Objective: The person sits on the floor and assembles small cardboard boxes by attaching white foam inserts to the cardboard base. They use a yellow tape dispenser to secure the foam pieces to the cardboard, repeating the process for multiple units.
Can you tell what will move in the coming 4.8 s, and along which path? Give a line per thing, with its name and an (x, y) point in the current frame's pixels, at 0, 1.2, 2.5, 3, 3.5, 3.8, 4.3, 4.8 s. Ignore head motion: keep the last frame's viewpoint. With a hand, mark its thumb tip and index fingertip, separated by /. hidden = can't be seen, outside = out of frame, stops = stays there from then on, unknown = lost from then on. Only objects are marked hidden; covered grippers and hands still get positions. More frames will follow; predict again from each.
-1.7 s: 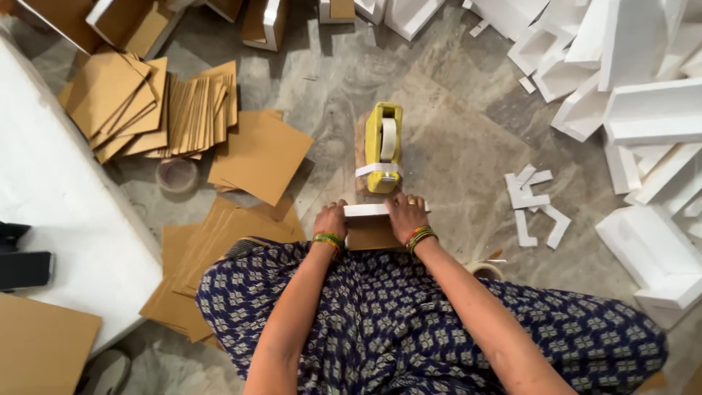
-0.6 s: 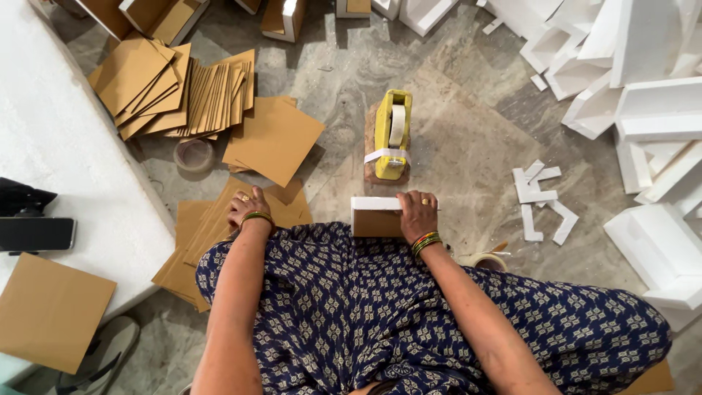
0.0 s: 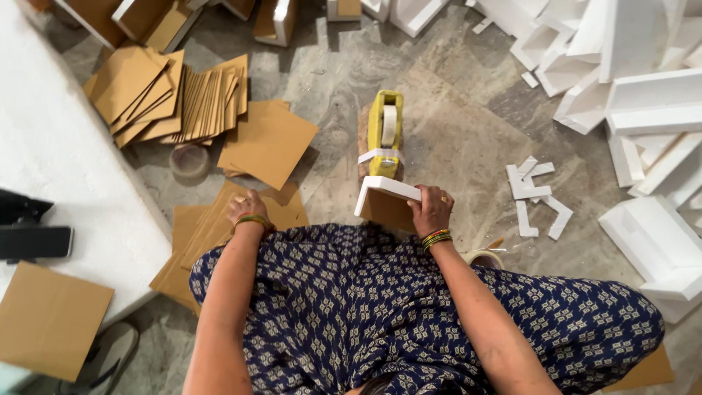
white foam corner piece with cardboard lining: (388, 201) (346, 235) (364, 212) (373, 205) (372, 205) (374, 205) (359, 203) (356, 210)
brown cardboard sheet: (228, 223) (329, 202) hidden hidden hidden hidden hidden hidden
left hand: (273, 226)/(249, 196) (307, 200)/(315, 195) (346, 215)/(344, 188) (356, 205)/(353, 188) (362, 205)/(352, 187) (362, 208)/(354, 189) (380, 204)/(376, 187) (377, 206)/(373, 192)
right hand: (409, 203)/(416, 189) (372, 228)/(369, 209) (385, 213)/(387, 191) (379, 212)/(405, 178) (390, 211)/(397, 186) (388, 205)/(396, 193) (396, 160)/(399, 157) (385, 229)/(385, 222)

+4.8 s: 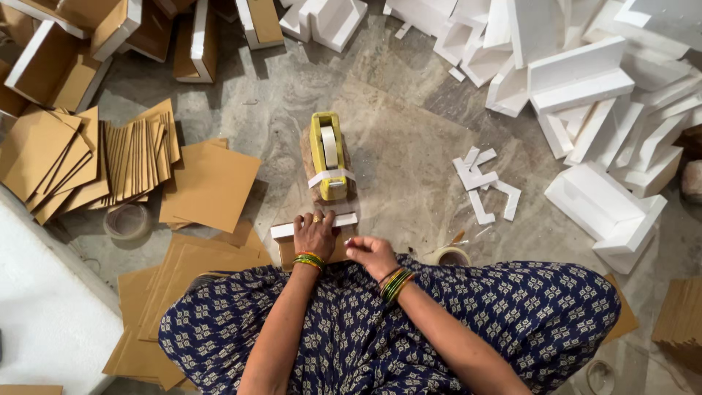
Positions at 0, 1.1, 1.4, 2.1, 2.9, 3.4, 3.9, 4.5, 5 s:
white foam corner piece with cardboard lining: (317, 237) (319, 241) (319, 242) (319, 235) (359, 237) (360, 230) (358, 229) (349, 233) (353, 238)
left hand: (337, 229)/(330, 216) (345, 235)/(326, 218) (345, 237)/(327, 218) (343, 234)/(328, 216) (333, 238)/(329, 222) (326, 237)/(328, 218) (334, 239)/(327, 221) (330, 234)/(326, 216) (340, 245)/(336, 223)
right hand: (350, 250)/(349, 242) (338, 215)/(341, 209) (346, 212)/(347, 214) (344, 230)/(340, 212) (368, 182)/(364, 173) (335, 244)/(334, 238) (331, 241)/(333, 245) (326, 207)/(333, 207) (335, 218)/(348, 216)

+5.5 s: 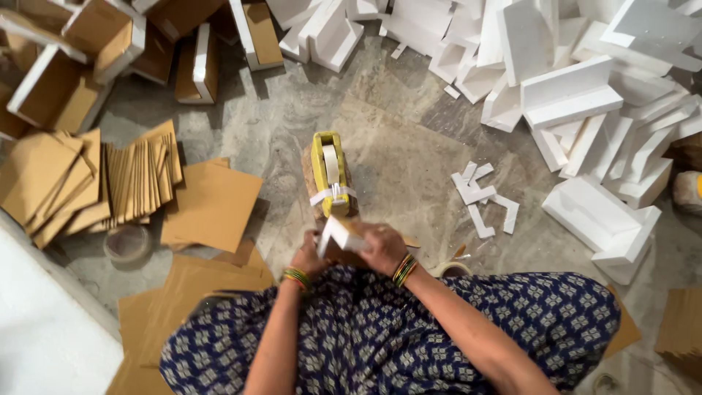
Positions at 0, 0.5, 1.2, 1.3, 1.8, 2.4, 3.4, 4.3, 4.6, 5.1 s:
white foam corner piece with cardboard lining: (343, 238) (311, 245) (318, 245) (318, 244) (321, 245) (317, 245) (360, 237) (367, 236) (368, 235) (365, 243)
left hand: (335, 257)/(318, 231) (321, 230)/(329, 214) (336, 236)/(339, 221) (336, 238)/(339, 221) (349, 243)/(334, 222) (346, 241)/(334, 225) (333, 240)/(332, 224) (334, 241)/(334, 223) (337, 242)/(334, 227) (339, 244)/(335, 227)
right hand: (353, 241)/(352, 219) (380, 214)/(385, 198) (354, 259)/(353, 252) (351, 258)/(352, 251) (359, 250)/(365, 241) (344, 219)/(346, 219) (388, 219)/(379, 210) (339, 248)/(338, 246) (342, 256)/(345, 252) (336, 215)/(342, 216)

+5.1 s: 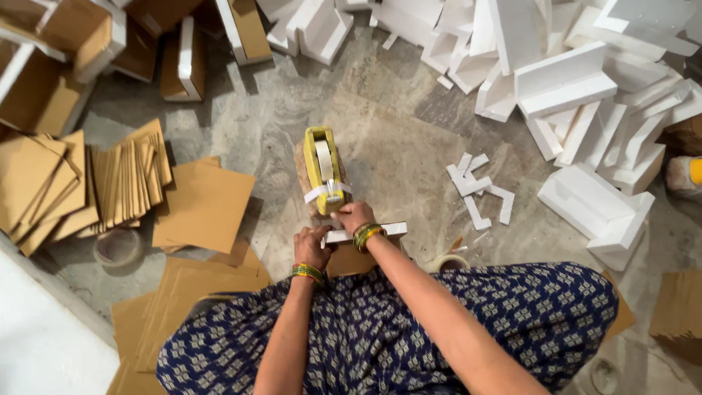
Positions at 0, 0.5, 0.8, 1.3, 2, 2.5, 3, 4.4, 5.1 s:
white foam corner piece with cardboard lining: (362, 244) (361, 246) (362, 244) (462, 248) hidden hidden hidden hidden hidden
brown cardboard sheet: (205, 206) (205, 206) (205, 206) (205, 206) (205, 201) (169, 227) (132, 255) (384, 271) (330, 253)
white foam corner piece: (579, 133) (579, 133) (579, 133) (579, 133) (579, 133) (579, 133) (528, 135) (315, 250) (323, 232)
left hand: (336, 246)/(332, 229) (346, 253)/(340, 232) (347, 247)/(336, 233) (281, 250)/(259, 232) (232, 241)/(213, 214) unknown
right hand: (331, 216)/(338, 217) (337, 219)/(343, 217) (369, 228)/(370, 219) (458, 228)/(453, 210) (507, 132)/(511, 106) (557, 159)/(608, 155) (514, 175)/(527, 168) (368, 260)/(353, 241) (336, 234)/(326, 231)

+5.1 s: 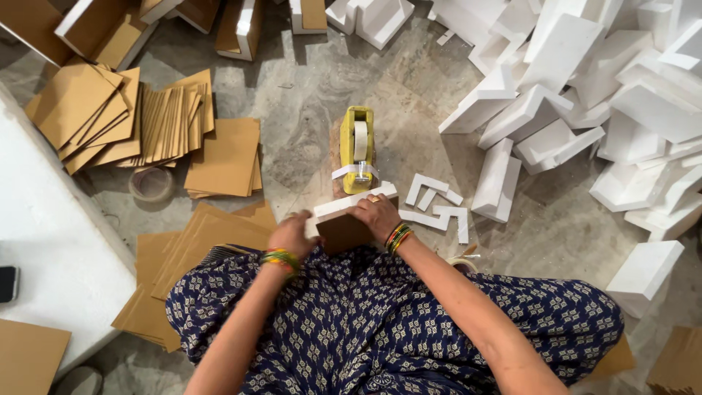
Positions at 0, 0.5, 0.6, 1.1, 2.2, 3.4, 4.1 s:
brown cardboard sheet: (349, 230) (361, 220) (361, 218) (361, 219) (350, 244) (312, 250) (324, 239)
white foam corner piece: (351, 205) (357, 198) (358, 196) (362, 198) (345, 222) (309, 223) (325, 204)
brown cardboard sheet: (217, 241) (217, 241) (217, 241) (217, 241) (217, 241) (302, 181) hidden
left hand: (317, 241)/(305, 220) (325, 231)/(318, 220) (325, 228)/(317, 218) (331, 216)/(314, 201) (284, 233)/(284, 213) (261, 197)/(282, 183) (288, 233)/(292, 210)
right hand: (359, 214)/(350, 208) (383, 220)/(399, 186) (383, 220)/(396, 184) (382, 206)/(391, 184) (372, 225)/(365, 212) (334, 222)/(333, 205) (352, 231)/(366, 190)

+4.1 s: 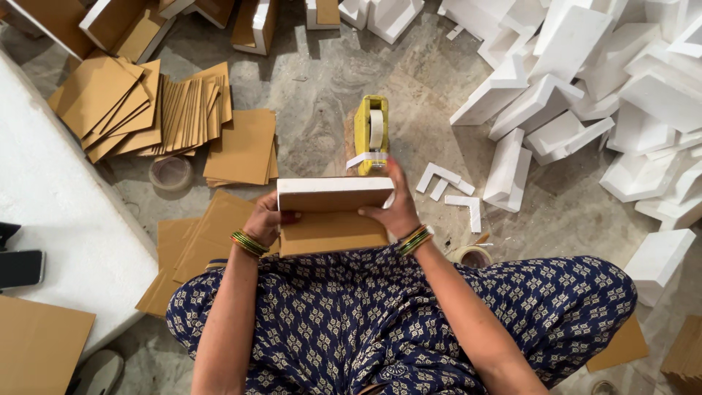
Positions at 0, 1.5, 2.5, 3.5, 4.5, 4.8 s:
brown cardboard sheet: (333, 221) (346, 219) (340, 219) (337, 224) (379, 220) (378, 220)
white foam corner piece: (335, 187) (344, 198) (341, 197) (337, 201) (388, 199) (382, 198)
left hand: (297, 217)/(301, 195) (369, 206)/(368, 182) (361, 207)/(361, 189) (373, 211)/(358, 192) (353, 204)/(359, 191) (354, 206)/(359, 192)
right hand: (361, 214)/(374, 174) (368, 211)/(375, 194) (368, 227)/(369, 221) (366, 192)/(370, 193) (404, 165)/(396, 158) (367, 143)/(370, 146)

